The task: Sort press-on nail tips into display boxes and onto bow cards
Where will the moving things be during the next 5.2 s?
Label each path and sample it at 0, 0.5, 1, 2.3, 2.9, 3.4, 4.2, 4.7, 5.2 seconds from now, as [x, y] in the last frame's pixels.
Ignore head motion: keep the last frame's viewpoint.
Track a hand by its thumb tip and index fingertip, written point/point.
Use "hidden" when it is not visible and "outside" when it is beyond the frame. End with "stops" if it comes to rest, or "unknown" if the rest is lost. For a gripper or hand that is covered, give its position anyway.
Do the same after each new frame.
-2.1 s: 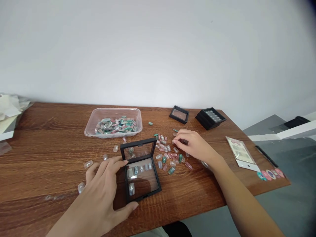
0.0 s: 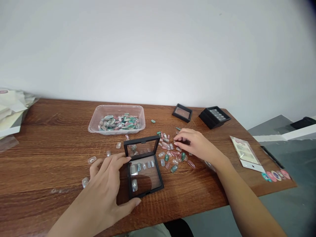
black hinged display box: [144, 167] [144, 167] [144, 167] [144, 167] [144, 165] [136, 181] [128, 184] [113, 175] [113, 169]
glittery press-on nail tip: [175, 144] [162, 157] [146, 179] [108, 188] stops
left hand: [132, 188]/[129, 162] [135, 190]/[131, 162] [135, 190]/[132, 161] [85, 180]/[81, 173] [97, 184]/[96, 168] [125, 217]/[109, 149] [115, 222]/[107, 153] [99, 202]/[81, 153] [102, 196]/[80, 148]
right hand: [176, 142]/[175, 142] [169, 156]/[167, 155] [153, 180]/[152, 178] [159, 172]/[153, 170] [162, 150]/[159, 141] [156, 161]/[162, 167] [138, 147]/[132, 143] [143, 145]/[141, 145] [144, 163]/[143, 162]

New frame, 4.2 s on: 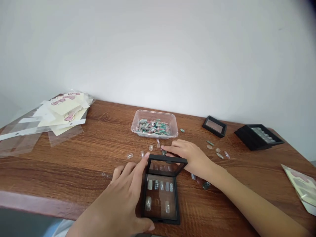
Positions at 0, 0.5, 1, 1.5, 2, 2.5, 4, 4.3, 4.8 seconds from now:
black hinged display box: [162, 188] [146, 175] [146, 169] [149, 170] [150, 169] [152, 170] [151, 171] stops
clear silvery press-on nail tip: hidden hidden [172, 164] [173, 166] [173, 167] [173, 169] [146, 188] stops
small glittery press-on nail tip: hidden hidden hidden hidden hidden hidden [167, 159] [167, 160] [168, 165]
left hand: [145, 221]/[148, 153] [131, 197]/[129, 149] [134, 192]/[128, 145] [139, 196]/[133, 145] [142, 196]/[134, 144] [145, 195]/[137, 144] [143, 196]/[133, 145] stops
right hand: [169, 154]/[162, 149] [174, 153]/[171, 152] [176, 171]/[174, 170] [175, 167]/[171, 167] [175, 168]/[171, 166] [174, 171]/[173, 169] [173, 154]/[172, 155] [169, 163]/[167, 159] [171, 165]/[174, 168]

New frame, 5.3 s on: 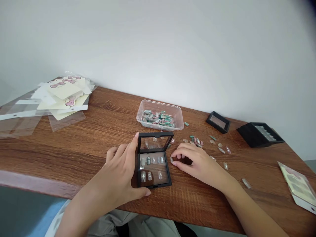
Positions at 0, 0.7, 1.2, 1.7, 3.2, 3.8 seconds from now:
small glittery press-on nail tip: [172, 160] [171, 164] [165, 174] [169, 176] stops
right hand: [175, 160]/[174, 159] [173, 165]/[171, 164] [167, 177]/[166, 174] [176, 155]/[173, 154] [177, 156]/[173, 158] [184, 161]/[177, 161]

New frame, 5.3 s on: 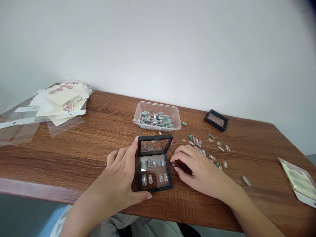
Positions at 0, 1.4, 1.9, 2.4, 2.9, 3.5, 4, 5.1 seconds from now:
black hinged display box: [155, 163] [157, 163] [158, 164] [158, 164] [159, 167] [160, 170] stops
translucent pink press-on nail tip: [173, 164] [160, 179] [160, 178] [160, 178] [160, 178] [160, 178] [160, 178] hidden
left hand: [145, 187]/[138, 138] [152, 189]/[144, 138] [152, 190]/[143, 138] [151, 188]/[144, 140] [150, 185]/[146, 143] [149, 183]/[152, 158] [151, 187]/[153, 158] [150, 187]/[151, 159]
right hand: [179, 165]/[173, 165] [165, 177]/[163, 177] [168, 176]/[165, 175] [178, 166]/[181, 135] [185, 163]/[182, 150] [181, 171]/[175, 168] [173, 187]/[162, 187] [166, 188]/[161, 191]

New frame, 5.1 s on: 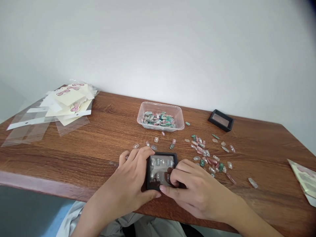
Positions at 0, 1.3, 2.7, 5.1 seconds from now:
black hinged display box: [162, 171] [163, 172] [176, 173] [262, 137]
left hand: [154, 186]/[155, 158] [154, 191]/[155, 155] [152, 172]/[159, 165] unknown
right hand: [169, 187]/[165, 190] [172, 194]/[164, 173] [193, 186]/[174, 149] [263, 138]/[278, 130]

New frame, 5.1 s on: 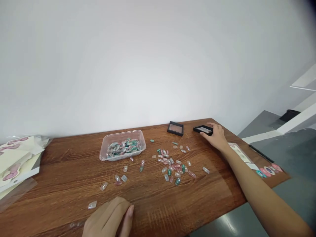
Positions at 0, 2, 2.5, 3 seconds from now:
black hinged display box: [204, 130] hidden [209, 124] [209, 124]
cream bow card with clear sleeve: hidden outside [151, 146] [158, 158]

